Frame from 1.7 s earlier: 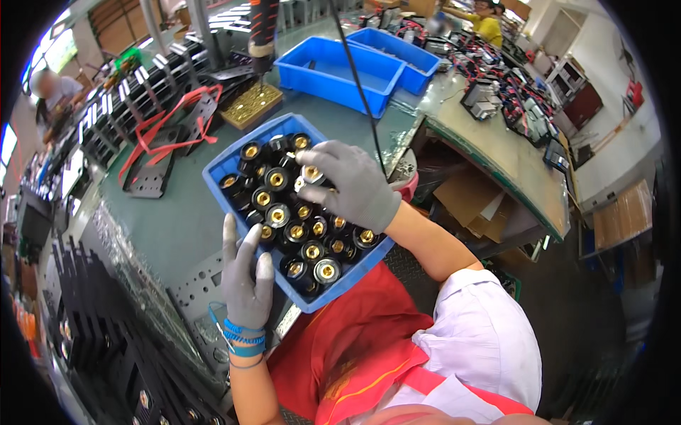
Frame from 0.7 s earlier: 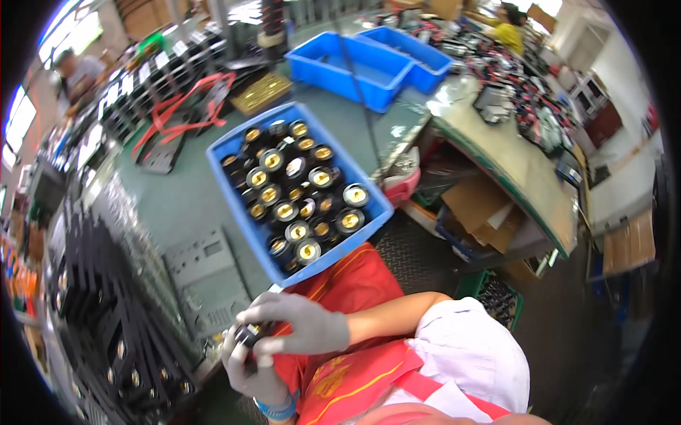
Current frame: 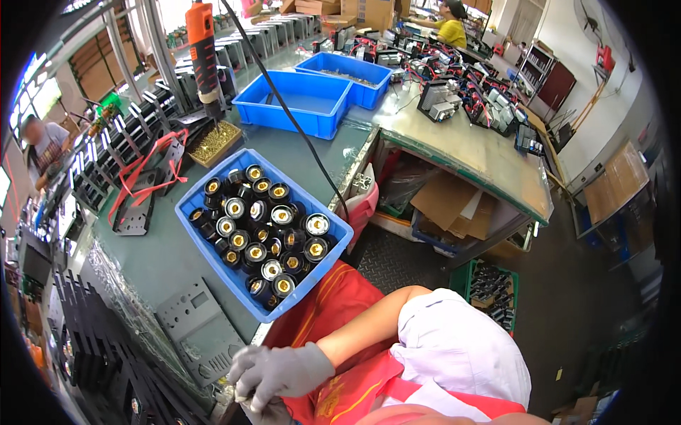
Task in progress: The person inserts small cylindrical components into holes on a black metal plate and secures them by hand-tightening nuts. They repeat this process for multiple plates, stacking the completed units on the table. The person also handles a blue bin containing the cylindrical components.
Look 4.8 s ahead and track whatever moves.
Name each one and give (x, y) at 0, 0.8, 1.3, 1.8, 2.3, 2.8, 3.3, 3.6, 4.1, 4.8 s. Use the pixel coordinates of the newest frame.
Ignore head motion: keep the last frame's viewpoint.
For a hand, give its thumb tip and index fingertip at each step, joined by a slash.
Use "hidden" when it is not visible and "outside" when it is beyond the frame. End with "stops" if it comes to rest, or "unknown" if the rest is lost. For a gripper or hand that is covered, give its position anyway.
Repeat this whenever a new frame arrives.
black metal plate with cutouts: (199, 331) (199, 331) (199, 331) (199, 331) (199, 331) (199, 331) (199, 331) (199, 331) (240, 355) (231, 347)
black cylindrical connector with brass core: hidden hidden (250, 401) (256, 400) (259, 404) (264, 406) (264, 399) (270, 383) (281, 380) hidden
silver hex nut with black collar: hidden hidden hidden hidden hidden hidden hidden hidden (235, 345) (252, 383)
left hand: (241, 392)/(244, 380) (243, 405)/(247, 389) (249, 406)/(252, 391) (253, 404)/(254, 392) (257, 407)/(259, 395) (253, 413)/(254, 394) (259, 413)/(258, 394) (262, 396)/(267, 379) (266, 396)/(273, 373) (254, 413)/(258, 376)
right hand: (263, 404)/(260, 409) (257, 408)/(251, 401) (263, 406)/(256, 395) (270, 403)/(263, 397) (272, 405)/(264, 397) (271, 409)/(259, 401) (261, 395)/(249, 388) (252, 376)/(241, 369) (246, 356)/(240, 348) (264, 385)/(254, 377)

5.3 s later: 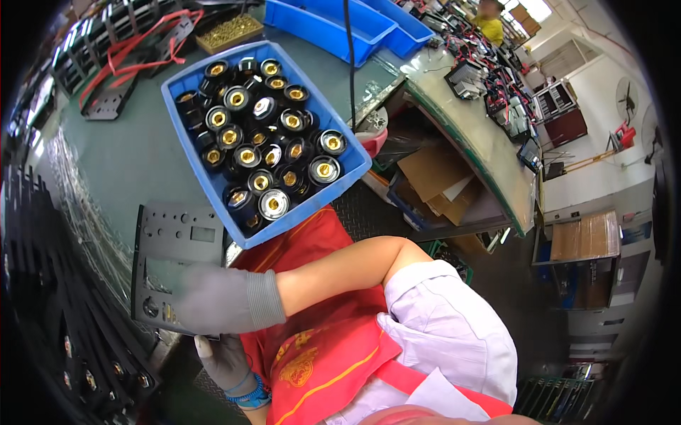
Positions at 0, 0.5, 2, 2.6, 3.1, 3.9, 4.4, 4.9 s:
black metal plate with cutouts: (179, 263) (179, 258) (179, 250) (181, 253) (184, 250) (158, 266) stops
black cylindrical connector with brass core: hidden hidden hidden hidden (241, 93) (196, 337) (210, 334) (197, 349)
silver hex nut with black collar: hidden hidden (192, 313) (203, 303) (210, 295) (203, 302) (198, 306) hidden
left hand: (196, 342)/(194, 316) (199, 339)/(197, 314) (200, 328)/(204, 300) (202, 329)/(207, 301) (207, 319)/(220, 307) (206, 353)/(197, 331) (208, 336)/(209, 316) (198, 360)/(197, 340)
right hand: (213, 327)/(204, 322) (217, 324)/(206, 319) (211, 334)/(215, 315) (214, 318)/(194, 310) (250, 107)/(227, 84) (217, 345)/(176, 331) (239, 365)/(225, 389) (218, 357)/(193, 354)

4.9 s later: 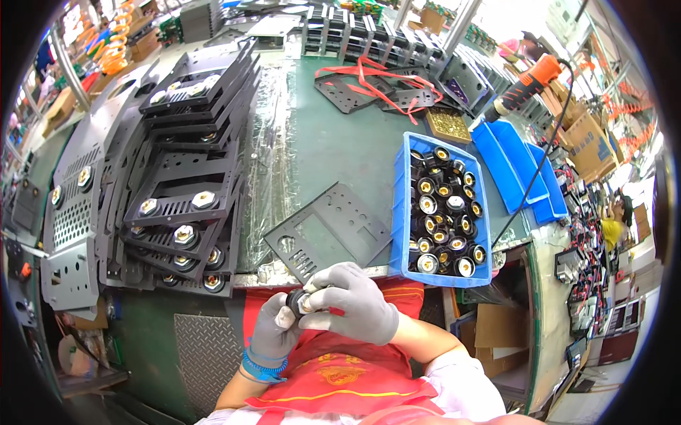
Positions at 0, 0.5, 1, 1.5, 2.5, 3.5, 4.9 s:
black metal plate with cutouts: (326, 234) (326, 234) (326, 234) (326, 238) (338, 258) stops
black cylindrical connector with brass core: (298, 303) (301, 301) (278, 308) (258, 306) (317, 309) (325, 301) (321, 301)
silver hex nut with black collar: (304, 303) (303, 300) (282, 306) (304, 296) (343, 277) (340, 269) (339, 269)
left hand: (283, 310)/(295, 298) (282, 302)/(311, 292) (260, 312)/(286, 297) (242, 309)/(261, 295) (299, 307)/(319, 295) (310, 312)/(316, 296) (302, 299)/(320, 289)
right hand: (310, 321)/(307, 303) (310, 318)/(309, 300) (287, 329)/(286, 304) (278, 286)/(282, 273) (343, 292)/(345, 277) (341, 285)/(346, 271) (340, 284)/(345, 270)

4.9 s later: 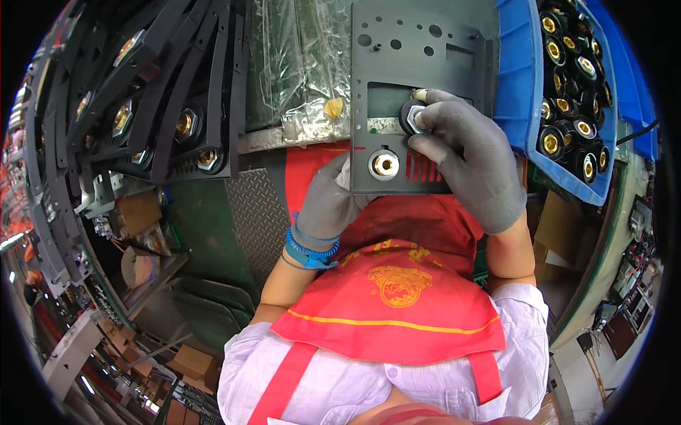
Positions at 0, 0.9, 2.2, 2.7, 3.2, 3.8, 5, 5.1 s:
black metal plate with cutouts: (415, 98) (411, 79) (421, 76) (419, 81) (416, 83) (414, 82) (375, 61) (373, 62)
black cylindrical connector with brass core: (384, 165) (371, 140) (367, 134) (358, 134) (351, 133) (350, 134) hidden hidden
silver hex nut with black collar: (417, 118) (370, 136) (369, 133) (363, 132) (357, 132) (353, 132) hidden hidden
left hand: (354, 164)/(383, 144) (346, 155)/(372, 128) (342, 149)/(369, 122) (332, 147)/(359, 124) (323, 144)/(352, 122) (325, 145)/(355, 121) (294, 131)/(327, 115) (295, 134)/(327, 118)
right hand: (417, 142)/(428, 120) (399, 159)/(384, 137) (382, 155)/(379, 134) (377, 152)/(368, 127) (375, 151)/(366, 131) (371, 156)/(363, 135) (342, 137)/(337, 128) (340, 136)/(333, 128)

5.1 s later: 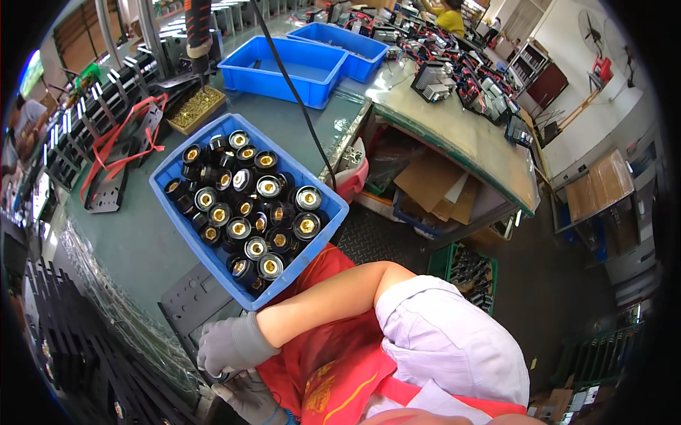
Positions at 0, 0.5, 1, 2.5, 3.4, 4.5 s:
black metal plate with cutouts: (204, 313) (206, 314) (209, 310) (115, 419) stops
black metal plate with cutouts: (105, 187) (105, 187) (105, 187) (105, 187) (111, 197) (202, 348)
left hand: (214, 388)/(218, 366) (220, 391)/(225, 369) (220, 391)/(221, 369) outside outside (247, 367)/(226, 351)
right hand: (226, 371)/(221, 370) (231, 377)/(220, 374) (232, 379)/(230, 367) outside (126, 203)/(129, 203) (234, 183)/(200, 188)

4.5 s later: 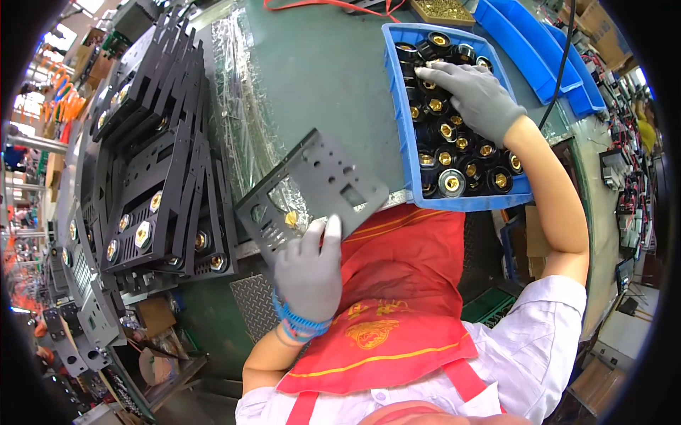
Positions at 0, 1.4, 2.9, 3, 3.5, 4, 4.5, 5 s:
black metal plate with cutouts: (311, 199) (289, 175) (289, 175) (289, 175) (289, 175) (289, 175) (308, 203) (316, 186)
black cylindrical connector with brass core: (430, 81) (309, 253) (297, 252) (299, 253) (304, 255) (320, 263) (327, 250) hidden
silver hex nut with black collar: hidden (317, 249) (300, 251) (302, 252) (303, 256) (317, 242) (323, 201) (304, 236)
left hand: (332, 247)/(332, 218) (300, 266)/(311, 248) (283, 267)/(305, 239) (286, 266)/(309, 242) (287, 263)/(318, 242) (308, 261)/(329, 241) (308, 264)/(322, 235) (276, 258)/(292, 228)
right hand: (455, 91)/(424, 69) (337, 258)/(312, 248) (314, 270)/(300, 246) (316, 275)/(302, 255) (317, 274)/(302, 255) (327, 253)/(321, 239) (331, 213)/(331, 199) (315, 251)/(311, 241)

